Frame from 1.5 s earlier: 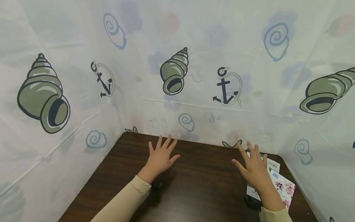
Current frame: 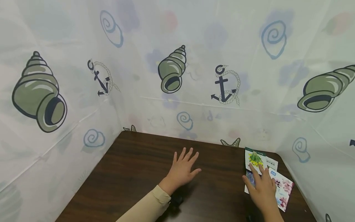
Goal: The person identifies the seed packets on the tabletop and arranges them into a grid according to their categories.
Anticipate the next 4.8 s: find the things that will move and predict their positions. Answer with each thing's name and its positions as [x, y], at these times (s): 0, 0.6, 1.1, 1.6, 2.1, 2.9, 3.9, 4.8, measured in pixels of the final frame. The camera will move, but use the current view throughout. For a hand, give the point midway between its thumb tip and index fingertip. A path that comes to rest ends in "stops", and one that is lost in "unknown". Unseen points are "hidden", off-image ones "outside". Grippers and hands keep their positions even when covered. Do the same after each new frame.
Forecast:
right hand: [241, 170] [252, 175] [256, 176] [256, 178] [257, 178] [256, 180] stops

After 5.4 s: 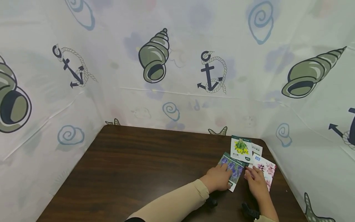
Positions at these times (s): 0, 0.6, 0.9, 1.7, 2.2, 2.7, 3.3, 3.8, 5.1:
purple lavender seed packet: [230, 171] [224, 169] [217, 164] [206, 156] [198, 152] [192, 150] [184, 148] [182, 148] [167, 145]
left hand: [226, 179] [221, 178] [217, 170] [208, 161] [199, 156] [193, 154] [186, 152] [184, 152] [168, 148]

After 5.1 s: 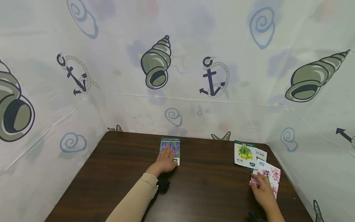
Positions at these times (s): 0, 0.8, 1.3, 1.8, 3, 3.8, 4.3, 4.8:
purple lavender seed packet: [170, 151] [161, 149] stops
pink blossom seed packet: [266, 178] [266, 178] [265, 178] [264, 179] [259, 189] [255, 188] [250, 187] [245, 186]
left hand: [171, 154] [162, 152] stops
right hand: [246, 178] [246, 179] [245, 179] [246, 179] [245, 184] [240, 184] [234, 184] [230, 183]

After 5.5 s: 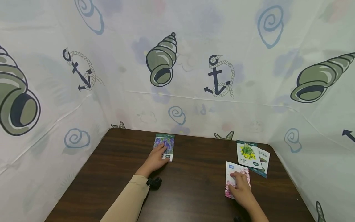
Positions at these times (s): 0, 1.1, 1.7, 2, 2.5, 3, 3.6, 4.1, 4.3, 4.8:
pink blossom seed packet: [238, 181] [221, 171] [214, 165] [211, 163] [205, 160] [200, 157] [198, 154] [197, 151] stops
right hand: [225, 180] [209, 170] [201, 165] [199, 162] [194, 163] stops

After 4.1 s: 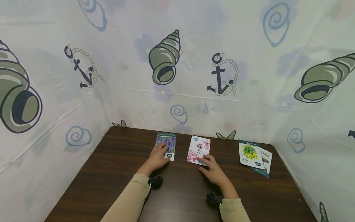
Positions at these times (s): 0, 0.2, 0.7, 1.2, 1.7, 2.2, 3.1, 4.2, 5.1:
yellow flower seed packet: [251, 154] [251, 154] [251, 154] [251, 154] [251, 154] [251, 154] [250, 154] [240, 155] [233, 162]
right hand: [194, 163] [194, 164] [195, 165] [200, 158] [213, 155] [231, 153] [236, 160] [234, 162] [229, 163]

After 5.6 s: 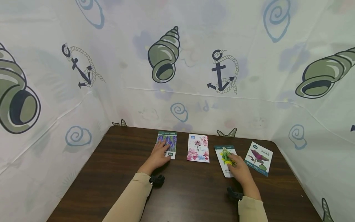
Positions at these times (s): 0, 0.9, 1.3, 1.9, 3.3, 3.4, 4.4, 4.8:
yellow flower seed packet: [227, 161] [226, 166] [227, 169] [226, 174] [216, 183] [214, 183] [188, 187] [176, 188]
right hand: [222, 160] [218, 163] [218, 167] [217, 172] [206, 181] [204, 181] [178, 186] [166, 188]

